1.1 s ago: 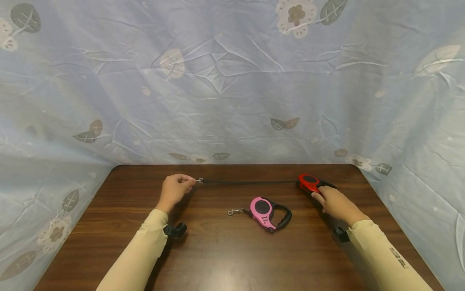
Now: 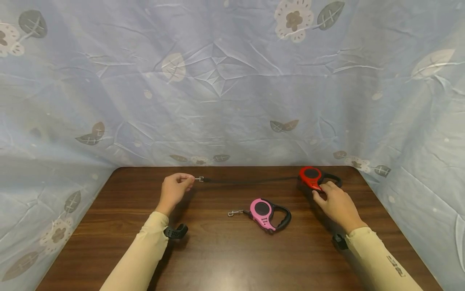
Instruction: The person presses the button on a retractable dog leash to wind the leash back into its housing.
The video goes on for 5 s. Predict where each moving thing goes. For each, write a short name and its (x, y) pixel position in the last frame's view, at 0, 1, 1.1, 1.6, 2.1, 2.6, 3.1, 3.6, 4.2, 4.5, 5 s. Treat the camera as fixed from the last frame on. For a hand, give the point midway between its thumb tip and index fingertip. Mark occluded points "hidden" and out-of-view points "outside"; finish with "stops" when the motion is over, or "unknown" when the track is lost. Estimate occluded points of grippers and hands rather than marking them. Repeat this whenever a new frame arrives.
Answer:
red retractable dog leash: (312, 176) (314, 170) (315, 168) (318, 167) (318, 167) (316, 166) (314, 165) (317, 163) (317, 164) (319, 164) (321, 164)
left hand: (193, 177) (193, 174) (193, 173) (190, 168) (187, 167) (185, 166) (184, 165) (185, 166) (185, 165) (185, 164) (181, 163)
right hand: (315, 194) (315, 186) (316, 186) (318, 185) (318, 184) (316, 184) (314, 183) (317, 182) stops

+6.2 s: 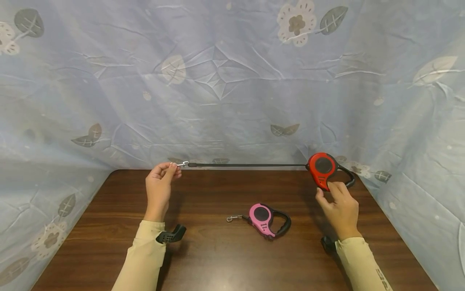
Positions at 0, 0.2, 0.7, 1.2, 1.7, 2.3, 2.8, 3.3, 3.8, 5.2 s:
red retractable dog leash: (324, 169) (324, 169) (325, 168) (322, 169) (315, 171) (314, 170) (311, 170) (306, 171) (302, 172) (296, 175)
left hand: (176, 165) (176, 165) (176, 165) (185, 167) (191, 168) (196, 171) (196, 170) (198, 171) (200, 172) (208, 176)
right hand: (321, 187) (322, 187) (322, 187) (321, 188) (316, 186) (314, 185) (311, 185) (308, 187) (304, 189) (298, 191)

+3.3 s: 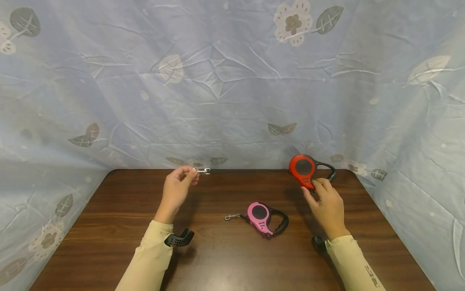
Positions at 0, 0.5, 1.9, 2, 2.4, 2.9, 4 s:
red retractable dog leash: (304, 170) (300, 171) (293, 174) (292, 174) (290, 174) (287, 176) (280, 178)
left hand: (196, 171) (198, 172) (206, 175) (206, 176) (209, 177) (212, 179) (219, 183)
right hand: (306, 186) (302, 187) (296, 189) (294, 189) (292, 190) (289, 191) (283, 194)

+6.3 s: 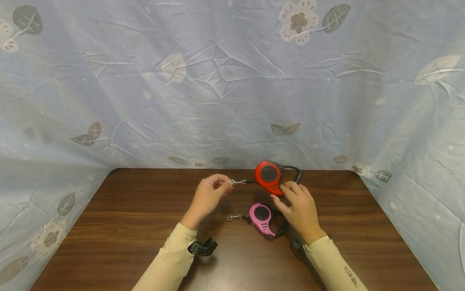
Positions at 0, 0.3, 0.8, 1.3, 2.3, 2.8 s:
red retractable dog leash: (270, 176) (270, 176) (270, 176) (268, 179) (264, 185) (265, 187)

